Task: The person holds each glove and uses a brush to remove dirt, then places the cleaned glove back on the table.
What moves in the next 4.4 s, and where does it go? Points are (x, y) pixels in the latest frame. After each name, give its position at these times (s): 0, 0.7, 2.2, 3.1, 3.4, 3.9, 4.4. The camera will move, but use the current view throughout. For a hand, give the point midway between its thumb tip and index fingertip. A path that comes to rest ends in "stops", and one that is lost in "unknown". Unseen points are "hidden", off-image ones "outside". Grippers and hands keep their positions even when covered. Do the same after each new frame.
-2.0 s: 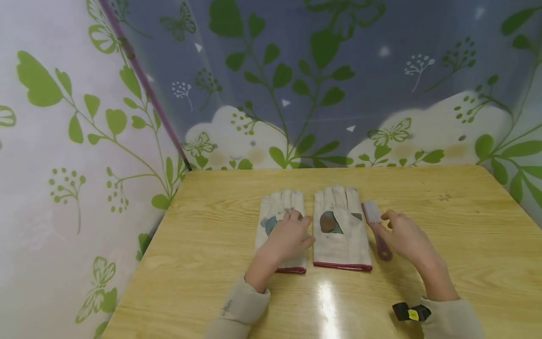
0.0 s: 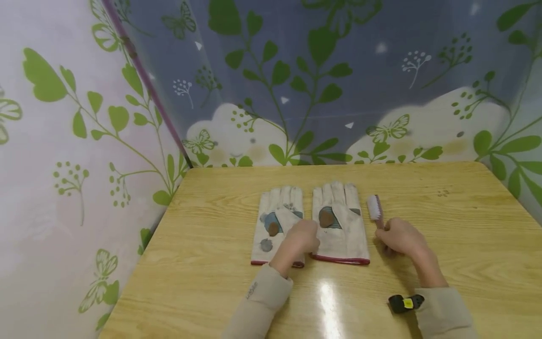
white work glove with red cuff: (340, 224) (341, 220) (340, 199) (332, 201) (331, 203) (334, 201) (328, 202)
pink scrub brush: (379, 222) (387, 207) (389, 192) (381, 187) (381, 187) (385, 187) (367, 190)
left hand: (311, 239) (315, 216) (311, 206) (322, 203) (321, 206) (325, 205) (316, 200)
right hand: (375, 235) (382, 214) (363, 206) (357, 210) stops

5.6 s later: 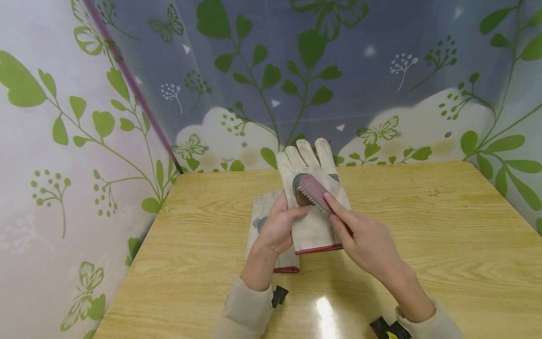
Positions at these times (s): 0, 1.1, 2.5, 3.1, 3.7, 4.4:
white work glove with red cuff: (314, 199) (315, 200) (311, 197) (312, 198) (320, 203) (327, 209)
pink scrub brush: (324, 201) (323, 201) (340, 206) (333, 210) (335, 202) (331, 204)
right hand: (327, 206) (324, 210) (341, 210) (335, 217) (337, 211) (332, 211)

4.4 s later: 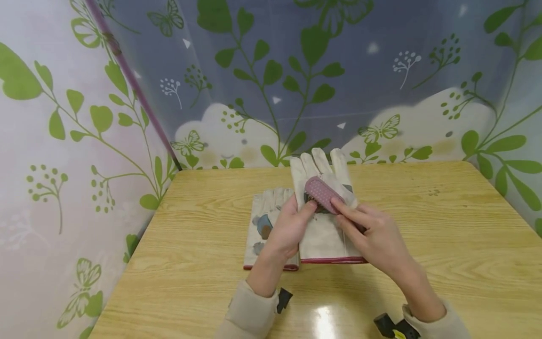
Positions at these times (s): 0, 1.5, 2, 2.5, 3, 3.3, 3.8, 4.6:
white work glove with red cuff: (328, 208) (341, 215) (324, 204) (335, 212) (324, 207) (330, 210) (327, 207) (338, 214)
pink scrub brush: (333, 202) (353, 189) (337, 202) (354, 189) (332, 203) (342, 195) (341, 198) (364, 186)
left hand: (314, 190) (328, 199) (316, 192) (324, 198) (317, 192) (321, 195) (319, 193) (329, 201)
right hand: (333, 209) (348, 196) (338, 209) (349, 196) (331, 209) (340, 200) (341, 203) (361, 195)

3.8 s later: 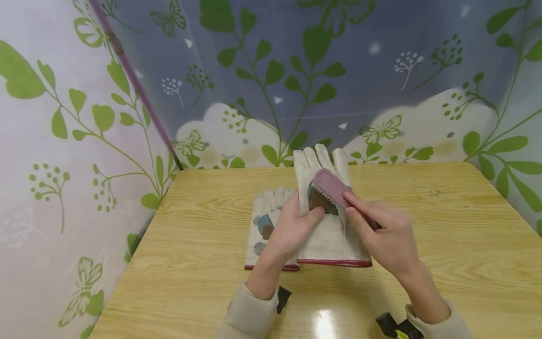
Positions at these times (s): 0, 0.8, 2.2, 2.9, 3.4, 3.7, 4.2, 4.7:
white work glove with red cuff: (329, 207) (340, 214) (323, 206) (336, 212) (325, 207) (330, 212) (324, 205) (307, 196)
pink scrub brush: (343, 198) (365, 186) (336, 201) (359, 187) (334, 204) (337, 198) (336, 200) (341, 218)
left hand: (321, 193) (330, 201) (316, 193) (325, 199) (314, 192) (323, 195) (315, 191) (298, 186)
right hand: (343, 203) (362, 196) (337, 208) (354, 195) (335, 211) (334, 203) (338, 206) (341, 223)

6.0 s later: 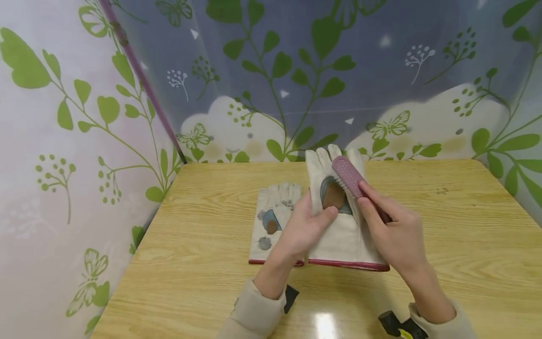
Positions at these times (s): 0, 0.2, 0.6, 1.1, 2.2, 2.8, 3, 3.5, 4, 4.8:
white work glove with red cuff: (343, 207) (338, 205) (339, 207) (348, 211) (348, 205) (332, 202) (322, 195) (322, 198) (306, 192) (314, 193)
pink scrub brush: (358, 187) (357, 192) (342, 197) (359, 184) (360, 184) (342, 198) (341, 208) (344, 199) (337, 215) (345, 211)
left hand: (332, 192) (328, 191) (332, 194) (337, 196) (339, 194) (318, 183) (308, 182) (308, 182) (296, 179) (301, 183)
right hand: (356, 194) (355, 201) (341, 203) (355, 192) (357, 194) (342, 207) (339, 216) (343, 209) (337, 219) (343, 215)

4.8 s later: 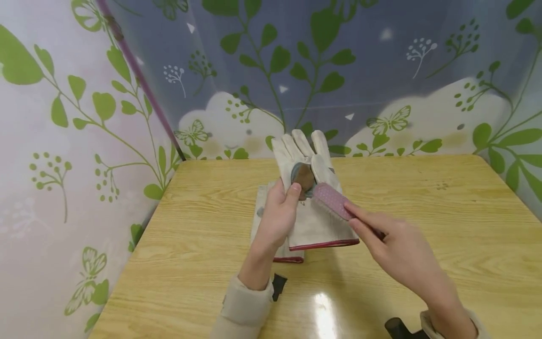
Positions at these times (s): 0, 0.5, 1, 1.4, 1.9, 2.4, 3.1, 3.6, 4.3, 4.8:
white work glove with red cuff: (313, 191) (303, 181) (324, 194) (322, 196) (312, 188) (323, 195) (328, 199) (335, 199) (335, 202) (325, 196)
pink scrub brush: (345, 209) (328, 218) (341, 196) (347, 210) (333, 215) (342, 195) (342, 199) (355, 184) (346, 188) (345, 186)
left hand: (300, 180) (293, 173) (308, 180) (306, 179) (298, 177) (308, 181) (316, 186) (321, 186) (324, 197) (313, 183)
right hand: (343, 213) (327, 222) (339, 206) (346, 215) (332, 222) (339, 205) (342, 207) (352, 192) (346, 194) (344, 193)

